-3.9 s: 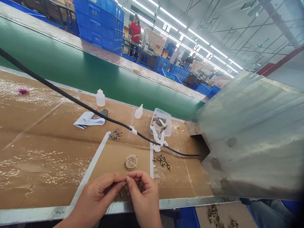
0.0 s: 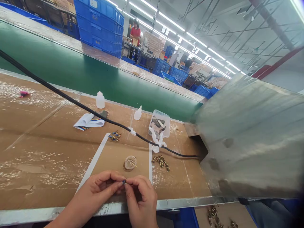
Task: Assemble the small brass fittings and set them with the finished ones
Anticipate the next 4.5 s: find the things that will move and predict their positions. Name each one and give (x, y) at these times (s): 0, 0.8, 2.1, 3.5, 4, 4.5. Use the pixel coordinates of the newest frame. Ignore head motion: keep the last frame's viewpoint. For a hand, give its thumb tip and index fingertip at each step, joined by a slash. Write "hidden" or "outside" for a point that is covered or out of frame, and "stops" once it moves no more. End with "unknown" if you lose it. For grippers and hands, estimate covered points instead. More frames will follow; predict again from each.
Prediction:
small dark blue plastic part: (124, 181) (121, 173) (119, 171) (119, 175) stops
thin wooden glue stick: (133, 164) (133, 162) (127, 171) (127, 174) (132, 170) (135, 163)
left hand: (124, 184)/(125, 184) (122, 174)/(118, 178) (121, 174)/(117, 174) (122, 177)/(120, 175) stops
right hand: (130, 185)/(126, 185) (139, 165)/(136, 165) (137, 174)/(133, 175) (139, 175)/(135, 177) (144, 172)/(140, 174) (144, 164)/(141, 166)

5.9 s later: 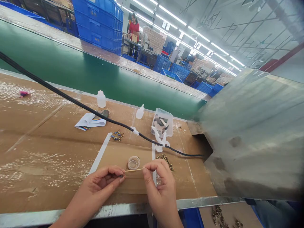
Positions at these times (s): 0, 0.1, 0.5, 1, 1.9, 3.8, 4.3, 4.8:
small dark blue plastic part: (123, 175) (124, 176) (121, 174) (121, 175) (120, 175) (123, 176) (125, 182) (128, 187)
thin wooden glue stick: (134, 170) (138, 167) (136, 166) (140, 167) (130, 175) (136, 165) stops
small brass fitting: hidden hidden hidden hidden hidden (164, 167) (145, 183) (132, 186)
left hand: (126, 178)/(123, 176) (126, 178)/(123, 176) (123, 178)/(120, 176) (122, 178)/(118, 176) (122, 177)/(118, 175) (124, 180)/(120, 173) (126, 184)/(126, 182) (126, 189)/(127, 187)
right hand: (147, 169)/(144, 173) (147, 168)/(144, 171) (143, 168)/(140, 171) (148, 169)/(145, 172) (143, 175)/(139, 180) (169, 171)/(164, 167) (147, 185)/(145, 183) (133, 186)/(134, 188)

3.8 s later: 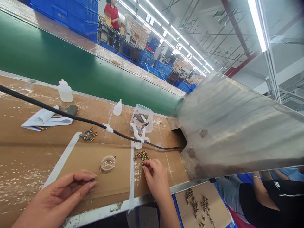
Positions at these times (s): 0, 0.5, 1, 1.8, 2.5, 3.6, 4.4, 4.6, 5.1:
small dark blue plastic part: (93, 181) (95, 187) (98, 192) (98, 191) (99, 191) (99, 191) (101, 192) stops
small brass fitting: (143, 163) (120, 184) (103, 190) (105, 188) (108, 183) (104, 190) stops
left hand: (94, 185)/(90, 178) (96, 189)/(96, 187) (96, 194)/(97, 192) (95, 193)/(99, 193) (96, 192)/(100, 191) (96, 192)/(100, 192) (96, 194)/(100, 195) stops
right hand: (147, 167)/(142, 164) (123, 185)/(121, 184) (104, 190)/(106, 191) (107, 187)/(106, 184) (112, 181)/(110, 178) (107, 189)/(101, 188) (104, 190)/(104, 191) stops

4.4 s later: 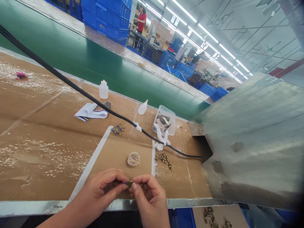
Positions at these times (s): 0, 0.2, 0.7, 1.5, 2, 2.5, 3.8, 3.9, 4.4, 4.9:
small dark blue plastic part: (128, 184) (128, 184) (128, 184) (128, 187) (129, 188) (130, 184) (128, 192) stops
small brass fitting: (131, 183) (131, 183) (130, 183) (131, 185) (131, 187) (133, 183) (131, 190) stops
left hand: (124, 184)/(127, 186) (124, 184)/(127, 186) (124, 185)/(128, 187) (124, 186)/(128, 192) (122, 187)/(127, 195) (124, 183)/(131, 186) (123, 190)/(125, 202) stops
right hand: (133, 183)/(132, 184) (133, 184)/(131, 185) (133, 185)/(130, 185) (135, 188)/(131, 189) (133, 189)/(130, 192) (134, 185)/(133, 187) (134, 192)/(130, 195) stops

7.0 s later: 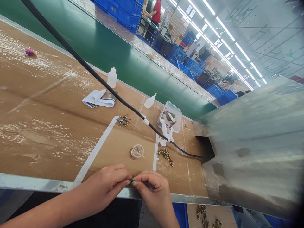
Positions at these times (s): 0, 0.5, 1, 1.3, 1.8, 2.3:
left hand: (125, 180)/(127, 189) (127, 178)/(129, 187) (131, 177)/(130, 187) (133, 178)/(130, 188) (134, 179)/(133, 182) (133, 178)/(131, 185)
right hand: (135, 182)/(132, 184) (136, 181)/(134, 182) (141, 183)/(136, 182) (141, 179)/(138, 181) (139, 176)/(137, 179) (137, 175)/(135, 180)

